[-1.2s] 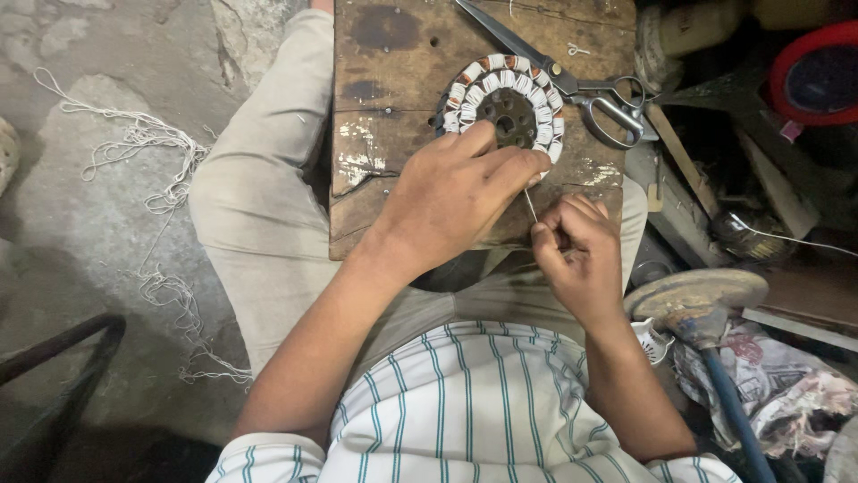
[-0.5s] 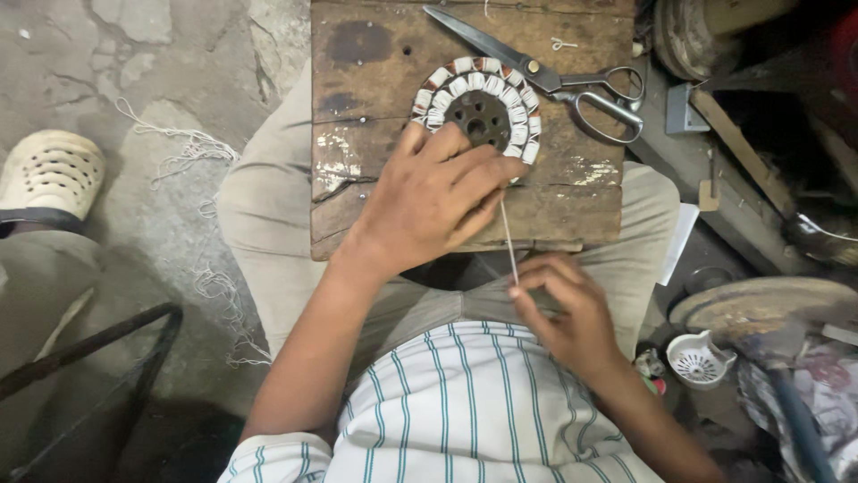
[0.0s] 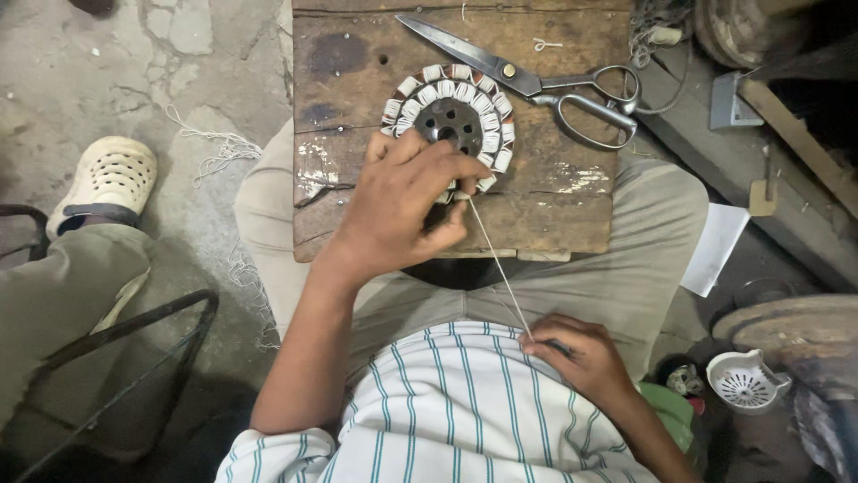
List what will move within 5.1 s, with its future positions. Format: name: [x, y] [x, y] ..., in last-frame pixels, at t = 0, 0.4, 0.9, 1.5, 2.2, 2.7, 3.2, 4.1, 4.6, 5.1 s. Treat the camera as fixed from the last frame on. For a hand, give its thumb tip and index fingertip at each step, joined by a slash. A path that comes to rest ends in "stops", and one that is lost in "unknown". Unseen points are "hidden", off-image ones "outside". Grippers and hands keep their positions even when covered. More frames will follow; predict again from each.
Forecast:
white string: [499, 266] [535, 296] [530, 279] [524, 245] [424, 115] [418, 104] [418, 110] [417, 121] [422, 126] [472, 236]
left hand: [461, 210]/[473, 174] [484, 214]/[479, 190] [470, 181]/[465, 171] [453, 122]/[446, 111] [375, 72]/[371, 63] [377, 63]/[373, 54] [372, 61]/[368, 54] [369, 70]/[364, 63] [368, 75]/[363, 65] [417, 123]/[394, 76]
right hand: [530, 351]/[530, 343] [593, 414]/[587, 401] [598, 394]/[589, 380] [600, 372]/[593, 367] [504, 134]/[506, 115] [497, 135]/[500, 121] [488, 136]/[484, 124] [465, 183]/[453, 167] [474, 229]/[461, 220] [532, 314]/[533, 314]

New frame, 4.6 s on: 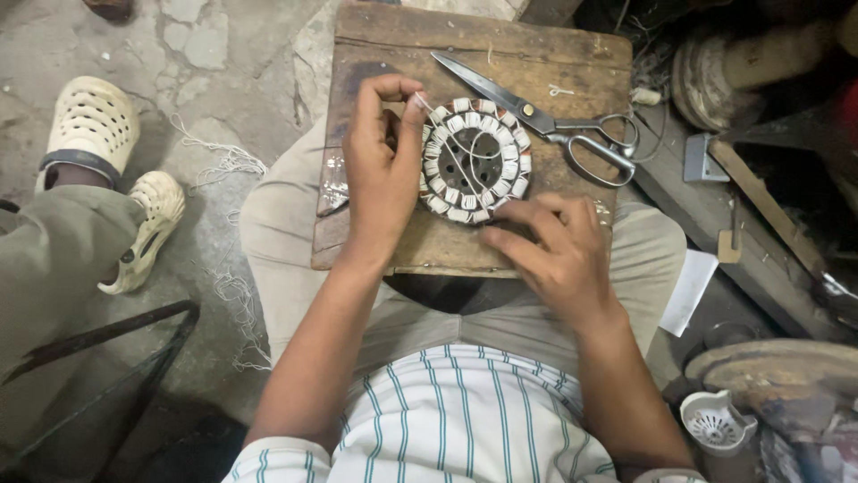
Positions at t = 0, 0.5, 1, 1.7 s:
white string: [463, 148] [498, 250] [505, 260] [491, 250]
left hand: [421, 98]/[417, 90] [462, 144]/[450, 101] [472, 197]/[501, 123] [467, 220]/[518, 165]
right hand: [499, 245]/[488, 235] [542, 331]/[545, 330] [534, 340]/[533, 333] [519, 303]/[529, 287]

